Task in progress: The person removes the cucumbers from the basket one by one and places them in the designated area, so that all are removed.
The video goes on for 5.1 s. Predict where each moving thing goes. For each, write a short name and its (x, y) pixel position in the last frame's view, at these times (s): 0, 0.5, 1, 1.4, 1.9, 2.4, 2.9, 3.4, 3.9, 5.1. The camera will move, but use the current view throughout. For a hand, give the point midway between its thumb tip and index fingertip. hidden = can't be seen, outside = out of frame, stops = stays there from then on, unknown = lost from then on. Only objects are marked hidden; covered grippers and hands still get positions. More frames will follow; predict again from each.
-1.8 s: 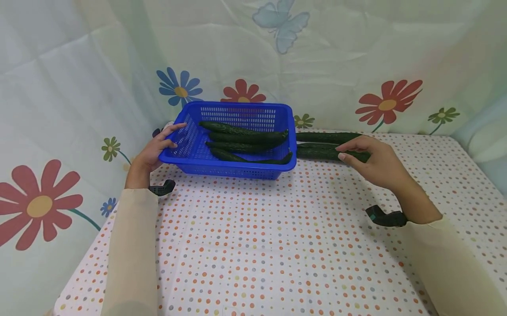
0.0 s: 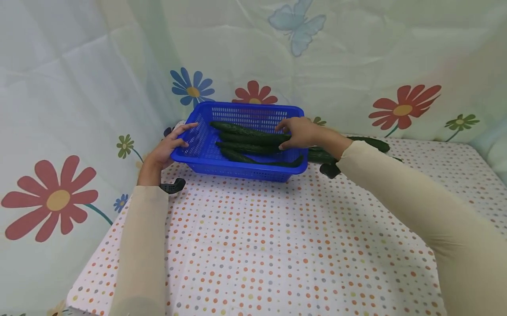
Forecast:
curved dark green cucumber: (254, 140) (253, 139) (254, 140) (254, 140) (254, 140) (254, 139) (253, 137) (254, 133) (255, 131) (259, 127)
right hand: (288, 139) (278, 140) (279, 142) (279, 142) (279, 141) (278, 140) (278, 137) (277, 132) (278, 131) (282, 127)

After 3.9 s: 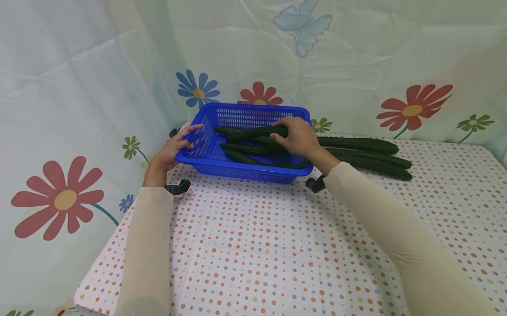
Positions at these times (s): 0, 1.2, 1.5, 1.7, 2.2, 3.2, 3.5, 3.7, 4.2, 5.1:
curved dark green cucumber: (260, 132) (264, 128) (266, 127) (269, 128) (278, 128) (328, 141) (345, 148) (352, 148) (367, 147) (379, 149)
right hand: (283, 132) (287, 128) (289, 129) (294, 129) (304, 129) (366, 147) (386, 157) (393, 158) (411, 154) (424, 157)

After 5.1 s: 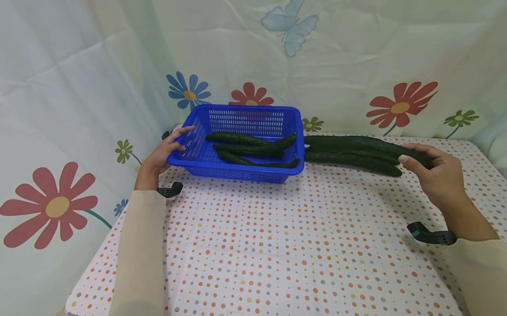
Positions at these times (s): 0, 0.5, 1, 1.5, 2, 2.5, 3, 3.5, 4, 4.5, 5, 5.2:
curved dark green cucumber: (368, 146) (355, 160) (352, 164) (350, 167) (350, 170) (350, 171) (351, 172) (362, 177) stops
right hand: (412, 153) (390, 164) (387, 168) (385, 171) (384, 175) (384, 175) (386, 179) (387, 173) (379, 169) (357, 167) (308, 145) (297, 143)

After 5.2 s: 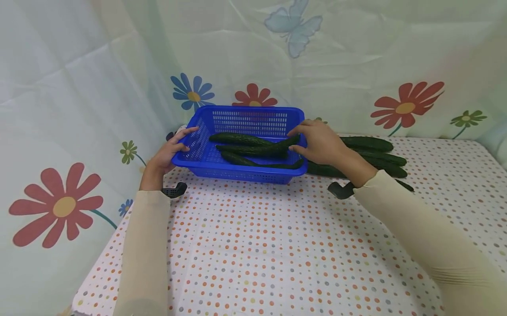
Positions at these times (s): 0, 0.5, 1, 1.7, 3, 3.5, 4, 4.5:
long thick dark green cucumber: (258, 151) (258, 151) (257, 151) (257, 151) (255, 146) (254, 142) (255, 139) (253, 136)
right hand: (301, 144) (289, 145) (282, 146) (286, 149) (282, 144) (279, 141) (279, 137) (279, 135)

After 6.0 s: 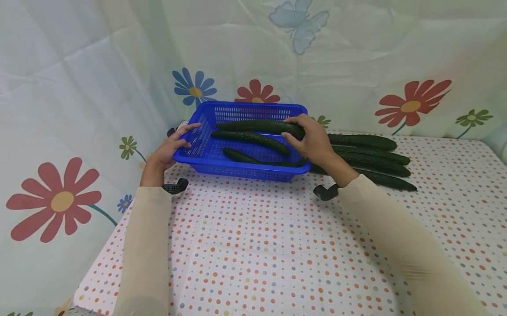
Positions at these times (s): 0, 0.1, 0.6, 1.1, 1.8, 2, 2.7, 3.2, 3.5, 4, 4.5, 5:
long thick dark green cucumber: (261, 126) (263, 126) (269, 133) (279, 142) (308, 173) (319, 179) (366, 168) (383, 167) (385, 169) (365, 177) (360, 181) (358, 183)
right hand: (295, 129) (297, 130) (308, 138) (322, 149) (351, 179) (364, 182) (411, 171) (432, 172) (432, 173) (406, 182) (400, 186) (397, 189)

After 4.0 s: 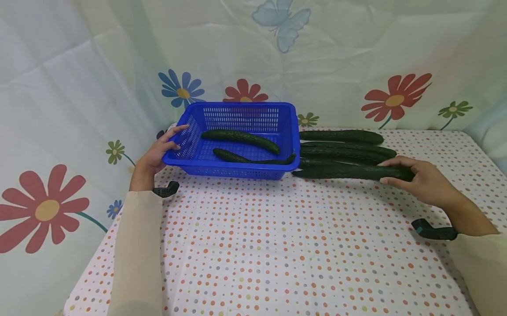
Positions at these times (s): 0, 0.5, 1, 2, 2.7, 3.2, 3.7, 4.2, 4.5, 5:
right hand: (393, 174) (388, 179) (385, 182) (382, 180) (327, 192) (268, 163) (260, 156) (270, 159) (269, 160) (266, 161)

